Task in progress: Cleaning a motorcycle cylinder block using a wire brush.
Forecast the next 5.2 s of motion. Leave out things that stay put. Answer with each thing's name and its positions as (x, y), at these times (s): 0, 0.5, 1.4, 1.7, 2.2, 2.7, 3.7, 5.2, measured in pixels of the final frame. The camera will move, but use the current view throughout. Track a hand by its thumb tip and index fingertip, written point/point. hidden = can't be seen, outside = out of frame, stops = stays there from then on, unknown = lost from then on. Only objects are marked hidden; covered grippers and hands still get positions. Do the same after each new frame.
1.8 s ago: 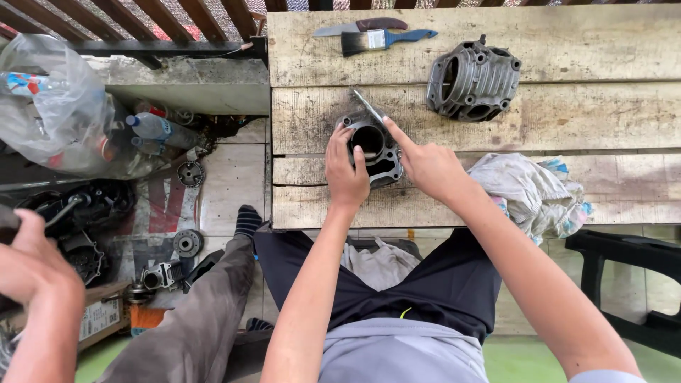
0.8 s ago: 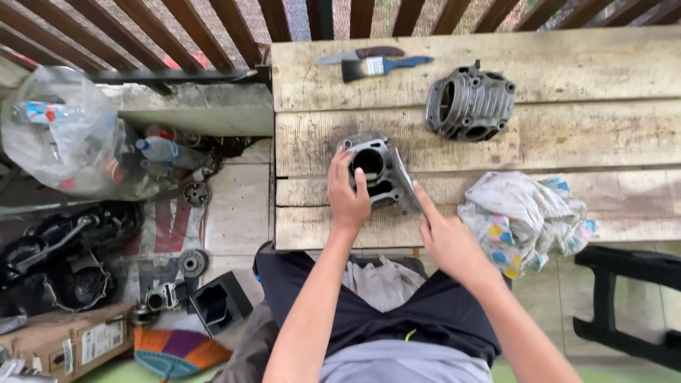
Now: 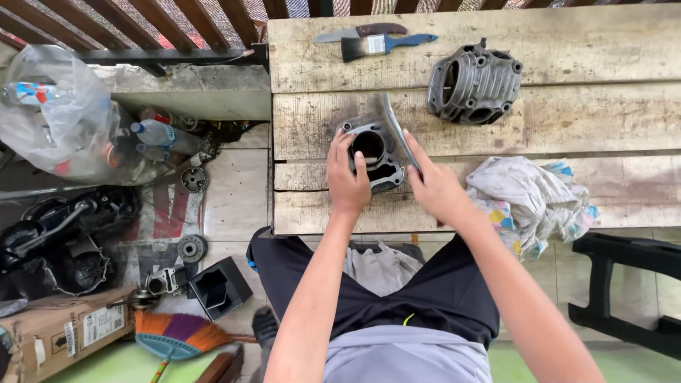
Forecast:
wire brush: (402, 140) (410, 189) (404, 188) (404, 190) (394, 149) (386, 123) (403, 180) (414, 187)
left hand: (355, 150)/(355, 134) (356, 151)/(356, 135) (355, 151)/(355, 135) (356, 151)/(356, 135) (361, 157)/(334, 132) (359, 157)/(333, 129) (359, 157)/(334, 131) (358, 154)/(340, 126)
right hand: (412, 172)/(402, 134) (419, 225)/(414, 186) (403, 225)/(402, 188) (407, 228)/(405, 188) (411, 186)/(398, 148) (405, 157)/(392, 123) (411, 216)/(406, 176) (429, 227)/(416, 187)

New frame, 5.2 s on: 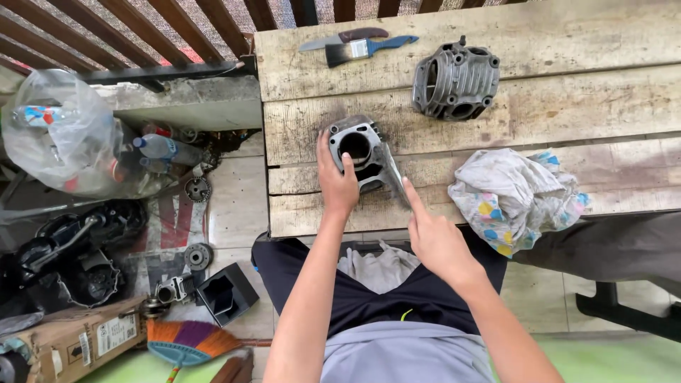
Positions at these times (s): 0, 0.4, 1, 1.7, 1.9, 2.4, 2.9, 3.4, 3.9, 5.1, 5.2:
wire brush: (399, 182) (395, 186) (354, 111) (403, 181) (400, 179) (359, 114) (393, 159) (399, 183) (372, 135) (403, 172) (403, 176)
right hand: (415, 221)/(402, 183) (416, 227)/(402, 188) (382, 140)/(361, 114) (414, 213)/(403, 177) (417, 214)/(405, 179) (384, 142)/(365, 118) (408, 189)/(393, 157) (416, 219)/(403, 183) (397, 169)/(381, 141) (418, 204)/(407, 173) (419, 210)/(407, 177)

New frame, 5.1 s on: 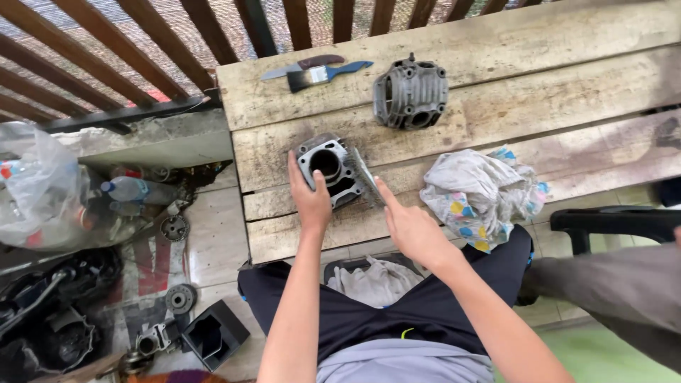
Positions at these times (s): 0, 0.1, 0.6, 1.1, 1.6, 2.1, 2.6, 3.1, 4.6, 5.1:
wire brush: (371, 183) (371, 187) (341, 150) (361, 178) (361, 188) (319, 133) (363, 187) (364, 191) (354, 167) (329, 132)
right hand: (389, 211)/(375, 183) (391, 217)/(375, 187) (368, 183)/(348, 152) (377, 210)/(361, 178) (377, 220)/(363, 189) (347, 155)/(326, 134) (379, 224)/(366, 191) (381, 227)/(368, 194) (372, 192)/(354, 164) (350, 154)/(330, 126)

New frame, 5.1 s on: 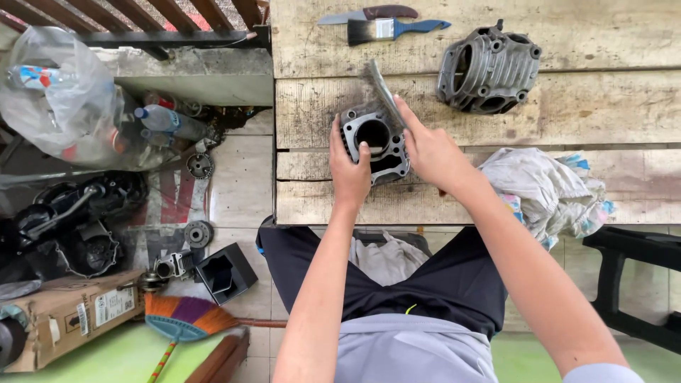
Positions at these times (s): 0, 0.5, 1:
wire brush: (390, 103) (422, 180) (395, 130)
right hand: (409, 134)/(393, 97) (427, 215)/(424, 175) (411, 172)/(400, 134)

